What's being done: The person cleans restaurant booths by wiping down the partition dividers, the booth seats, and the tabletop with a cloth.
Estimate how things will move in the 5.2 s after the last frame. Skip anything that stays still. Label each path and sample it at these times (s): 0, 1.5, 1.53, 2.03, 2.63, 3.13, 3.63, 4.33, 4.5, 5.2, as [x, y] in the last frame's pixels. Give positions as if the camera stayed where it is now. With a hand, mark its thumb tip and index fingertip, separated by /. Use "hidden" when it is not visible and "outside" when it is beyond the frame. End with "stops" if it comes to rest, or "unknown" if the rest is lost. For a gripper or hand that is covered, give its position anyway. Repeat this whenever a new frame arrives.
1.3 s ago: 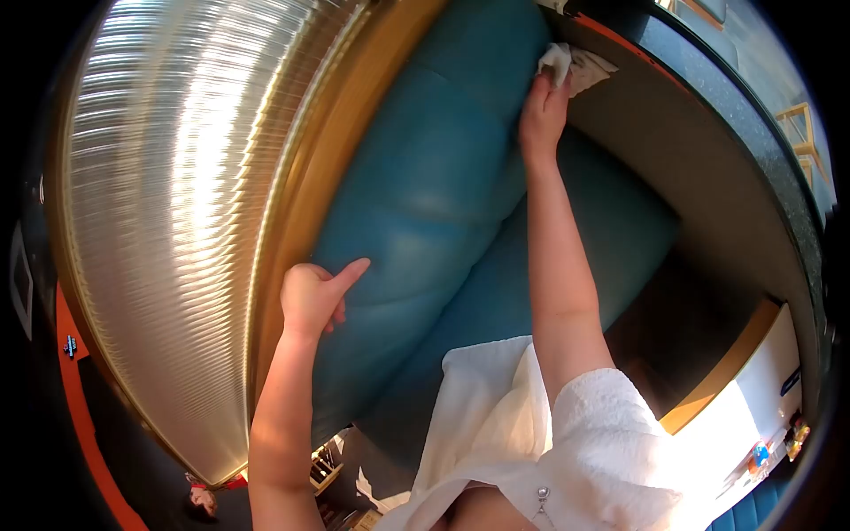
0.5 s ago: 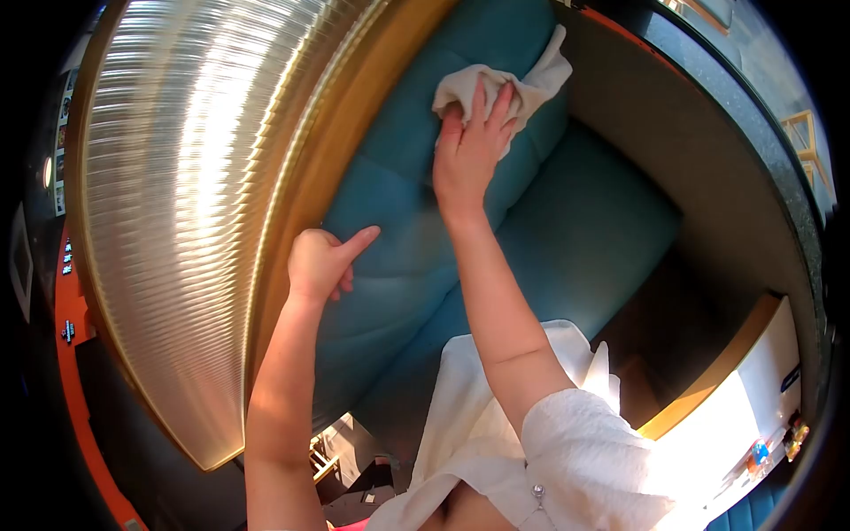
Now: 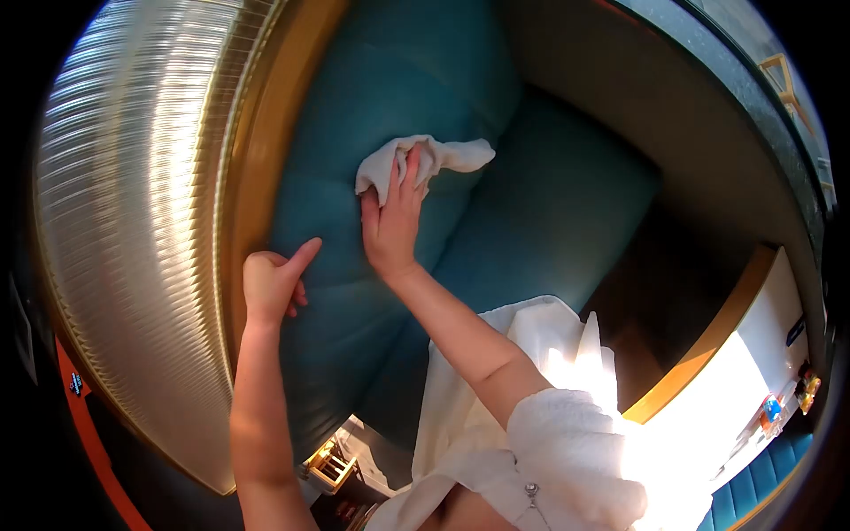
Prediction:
white cleaning cloth: [416, 159] [618, 170] [591, 167] [639, 187] [573, 138] [420, 348] [477, 243] [425, 298] [424, 309] [384, 381]
left hand: [319, 243]/[301, 288] [296, 250]/[290, 290] [294, 250]/[289, 290] [297, 247]/[292, 291] [301, 242]/[294, 288] [319, 209]/[296, 238] [326, 302]/[304, 294] [283, 431]/[264, 423] [292, 433]/[274, 427] [287, 430]/[276, 429]
right hand: [378, 192]/[412, 155] [582, 175]/[602, 163] [555, 179]/[570, 162] [600, 196]/[622, 184] [544, 165]/[553, 145] [432, 353]/[429, 345] [458, 266]/[458, 247] [405, 325]/[406, 312] [399, 344]/[400, 333] [374, 441]/[374, 437]

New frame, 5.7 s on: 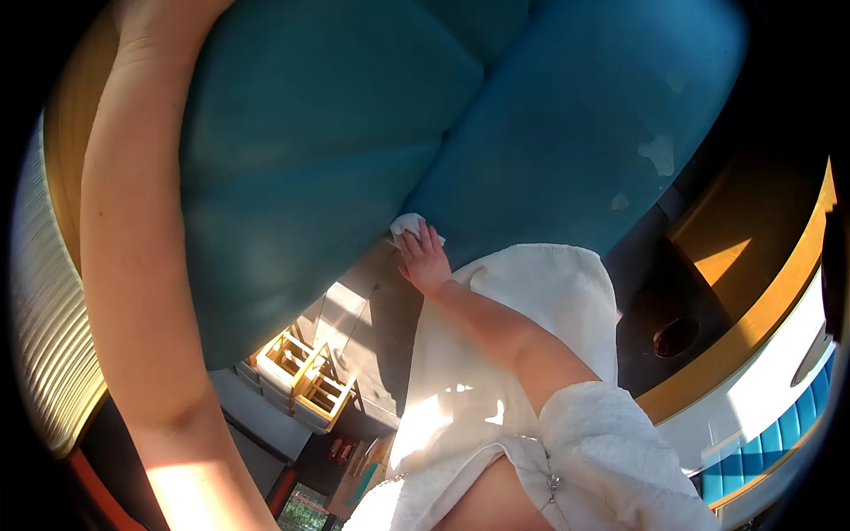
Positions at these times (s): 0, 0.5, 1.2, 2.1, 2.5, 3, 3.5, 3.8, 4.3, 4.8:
white cleaning cloth: [410, 227] [463, 224] [423, 217] [586, 207] [549, 151] [694, 137] [540, 12] [698, 139] [656, 90] outside
right hand: [406, 264]/[400, 238] [461, 259]/[469, 239] [416, 260]/[415, 237] [552, 214]/[575, 203] [513, 182]/[533, 163] [664, 146]/[683, 140] [528, 49]/[532, 26] [671, 151]/[688, 146] [638, 112]/[652, 92] [632, 8]/outside

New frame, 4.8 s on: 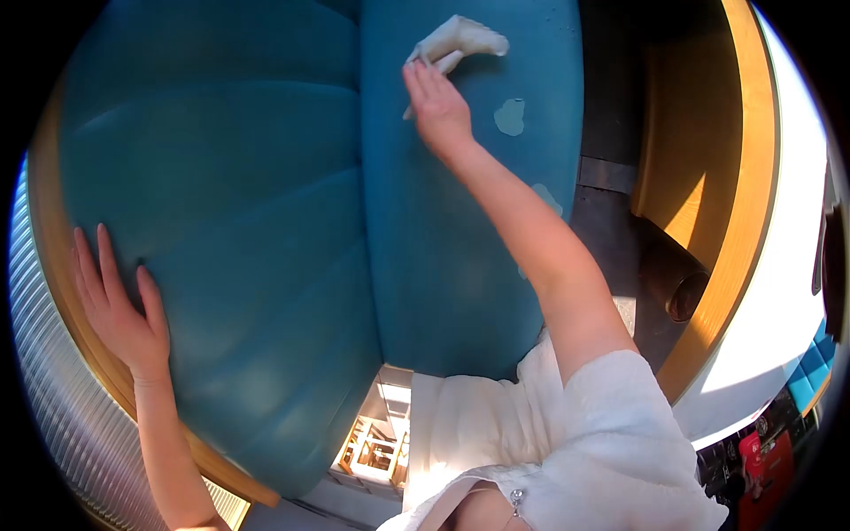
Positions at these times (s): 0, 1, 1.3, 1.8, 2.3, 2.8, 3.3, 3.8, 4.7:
white cleaning cloth: [452, 46] outside [393, 160] [598, 20] outside [552, 2] [555, 226] [518, 357] [396, 343]
left hand: [129, 264]/[100, 222] [131, 270]/[99, 228] [132, 274]/[102, 232] [134, 276]/[101, 234] [135, 277]/[101, 235] [132, 268]/[101, 224] [123, 249]/[101, 219] [172, 383]/[144, 376] [153, 347]/[175, 329]
right hand: [427, 101]/[420, 74] [502, 29]/[505, 5] [422, 185]/[403, 161] [576, 6]/[583, 4] outside outside/[571, 2] [557, 232]/[569, 221] [516, 363]/[523, 353] [397, 346]/[388, 333]

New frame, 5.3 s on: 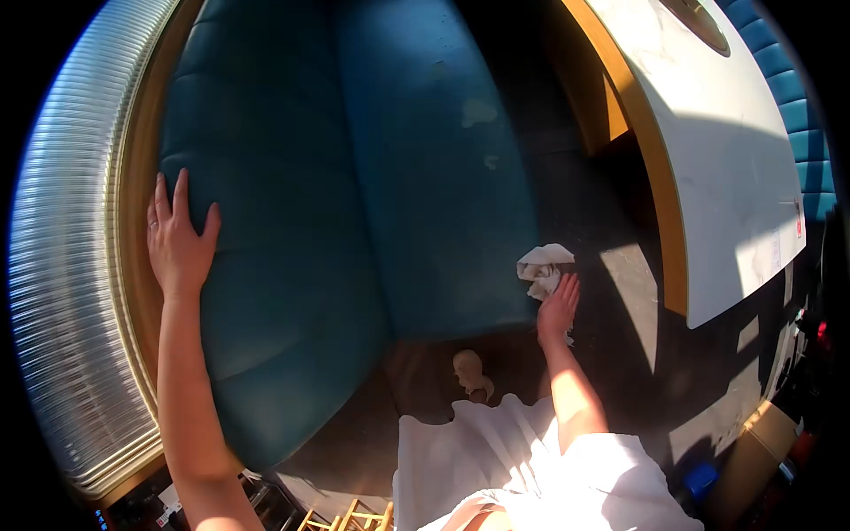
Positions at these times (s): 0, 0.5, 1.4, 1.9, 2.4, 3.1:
white cleaning cloth: [545, 268] [538, 217] [458, 8] outside [340, 0] [345, 42]
left hand: [205, 202]/[181, 166] [212, 204]/[189, 162] outside outside outside [212, 64]/[185, 54]
right hand: [543, 295]/[561, 273] [526, 211]/[542, 217] [451, 4]/[459, 14] outside [347, 13]/[338, 8] [356, 57]/[340, 50]

